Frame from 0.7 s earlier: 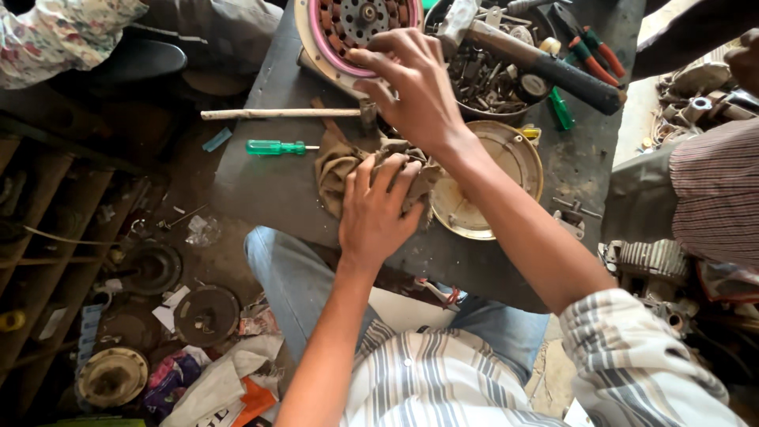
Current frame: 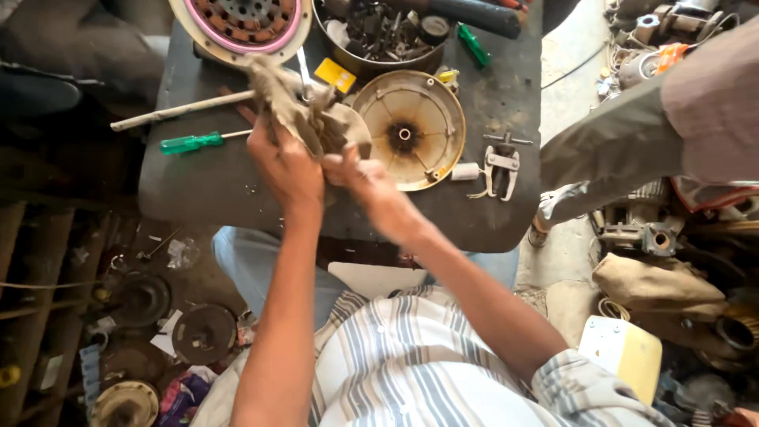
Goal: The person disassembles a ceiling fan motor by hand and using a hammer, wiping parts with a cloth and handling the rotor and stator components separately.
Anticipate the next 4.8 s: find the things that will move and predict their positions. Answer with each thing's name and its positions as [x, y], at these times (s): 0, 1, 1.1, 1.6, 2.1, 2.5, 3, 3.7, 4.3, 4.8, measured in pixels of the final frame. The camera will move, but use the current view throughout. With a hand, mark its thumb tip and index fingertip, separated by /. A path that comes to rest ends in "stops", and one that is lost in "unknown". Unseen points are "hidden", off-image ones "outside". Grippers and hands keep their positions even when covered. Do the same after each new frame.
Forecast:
brown cloth rag: [311, 116] [437, 185] [445, 201] [488, 185] [522, 174] [502, 166] [406, 236] [343, 197] [343, 197] [327, 186]
round cream fan motor cover: [406, 130] [406, 130] [406, 130] [401, 127] [391, 87] [407, 98] [308, 124] [242, 152] [224, 147] [226, 151]
left hand: [280, 115]/[282, 102] [444, 201]/[446, 178] [439, 208]/[442, 181] [356, 124]/[338, 121] [402, 97]/[396, 78] [404, 82]/[406, 62] [250, 121]/[231, 81] [233, 183]/[236, 158] [235, 188]/[235, 165] [207, 167]/[217, 144]
right hand: [358, 152]/[321, 165] [469, 198]/[477, 174] [457, 221]/[476, 182] [506, 198]/[523, 159] [531, 189]/[564, 157] [508, 178]/[554, 140] [433, 256]/[423, 215] [426, 187]/[415, 168] [279, 106]/[272, 82] [334, 189]/[318, 171]

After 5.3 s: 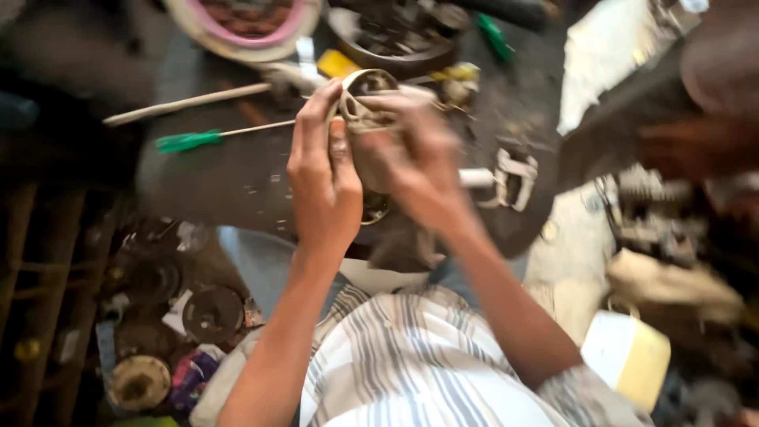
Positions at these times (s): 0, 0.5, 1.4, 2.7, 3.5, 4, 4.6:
brown cloth rag: [385, 166] [402, 158] [430, 142] [404, 147] [427, 123] [411, 157] [509, 112]
round cream fan motor cover: [363, 142] [415, 145] [410, 103] [411, 81] [377, 102] [382, 98] [409, 141]
left hand: [328, 118]/[327, 81] [370, 108]/[373, 84] [407, 89]/[396, 52] [400, 53]/[411, 28] [367, 50]/[364, 24] [392, 66]/[372, 28] [357, 164]/[392, 120]
right hand: [380, 133]/[383, 106] [410, 179]/[401, 167] [395, 181]/[386, 157] [424, 99]/[414, 79] [461, 114]/[447, 77] [419, 156]/[394, 127] [537, 98]/[542, 78]

